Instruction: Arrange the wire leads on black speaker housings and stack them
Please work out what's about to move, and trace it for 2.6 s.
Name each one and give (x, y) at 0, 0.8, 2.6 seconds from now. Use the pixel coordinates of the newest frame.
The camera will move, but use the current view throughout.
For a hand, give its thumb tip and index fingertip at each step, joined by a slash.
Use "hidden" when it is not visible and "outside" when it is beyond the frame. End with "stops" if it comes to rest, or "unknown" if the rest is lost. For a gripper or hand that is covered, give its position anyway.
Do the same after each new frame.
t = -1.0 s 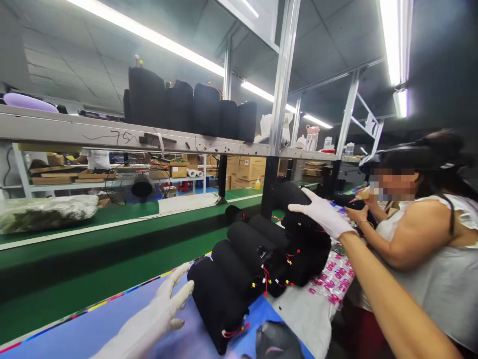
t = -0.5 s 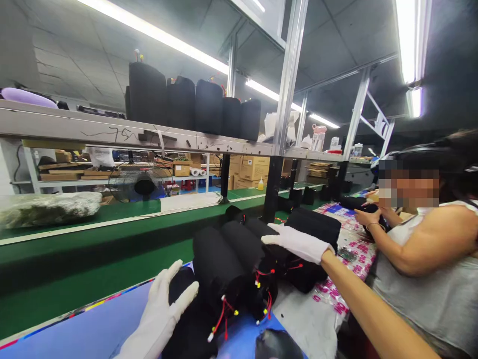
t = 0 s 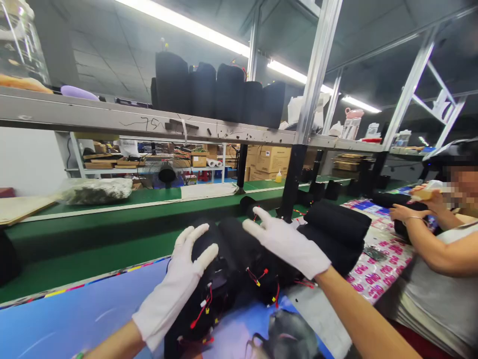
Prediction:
black speaker housing with wire leads: (183, 314) (183, 314) outside
black speaker housing with wire leads: (278, 254) (303, 243) (296, 242)
left hand: (210, 244)/(204, 227) (268, 217)/(259, 209) outside/(135, 331)
right hand: (245, 223)/(250, 212) (294, 221)/(294, 217) outside/(157, 355)

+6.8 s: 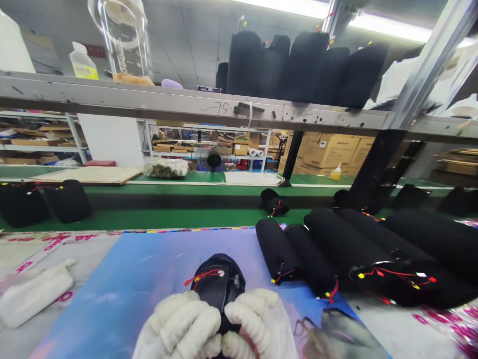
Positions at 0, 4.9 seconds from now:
black speaker housing with wire leads: (219, 292) (212, 323)
right hand: (224, 340)/(224, 311) (259, 293)/(262, 282)

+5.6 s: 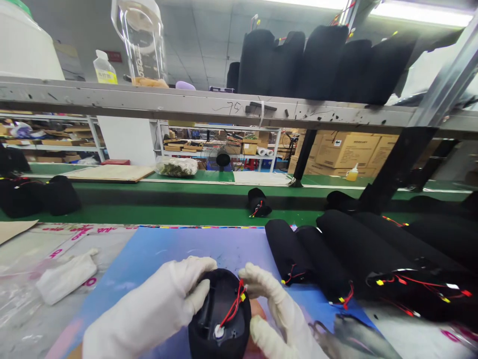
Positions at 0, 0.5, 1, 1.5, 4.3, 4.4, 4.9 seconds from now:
black speaker housing with wire leads: (220, 315) (220, 318) (217, 320) (216, 315) (181, 199) stops
black speaker housing with wire leads: (285, 250) (285, 250) (285, 250) (285, 250) (229, 306) (235, 302) (237, 305)
left hand: (205, 279)/(219, 280) (205, 285)/(219, 265) (196, 295)/(205, 249) (199, 294)/(205, 265) (229, 308)/(205, 251) (229, 312)/(217, 256) (213, 281)/(225, 270)
right hand: (251, 322)/(248, 273) (225, 297)/(213, 262) (207, 279)/(217, 287) (220, 265)/(214, 258) (254, 274)/(228, 274) (264, 269)/(237, 265) (258, 275)/(238, 271)

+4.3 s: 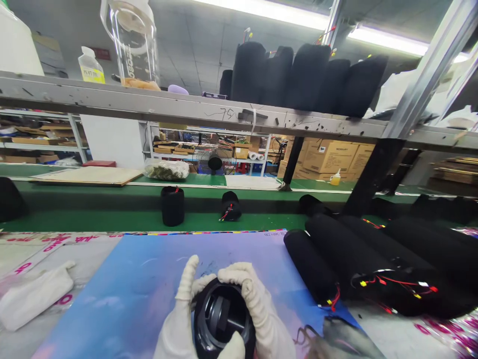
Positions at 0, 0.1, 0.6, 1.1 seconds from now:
black speaker housing with wire leads: (223, 319) (228, 314) (230, 318) (234, 317)
left hand: (220, 318)/(197, 259) (221, 322)/(209, 263) (205, 290)/(217, 277) (210, 303)/(212, 272)
right hand: (246, 281)/(220, 282) (257, 275)/(229, 272) (251, 282)/(230, 278) (253, 301)/(235, 273)

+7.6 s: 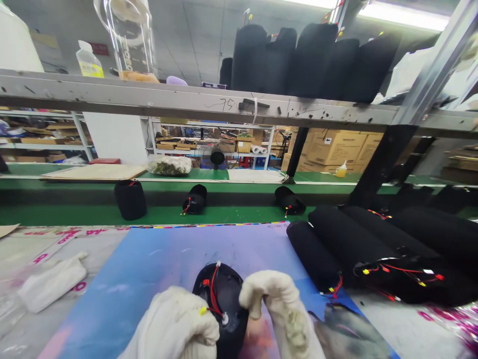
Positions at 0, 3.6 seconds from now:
black speaker housing with wire leads: (221, 307) (166, 199)
right hand: (268, 313)/(246, 306) (327, 229)/(327, 222)

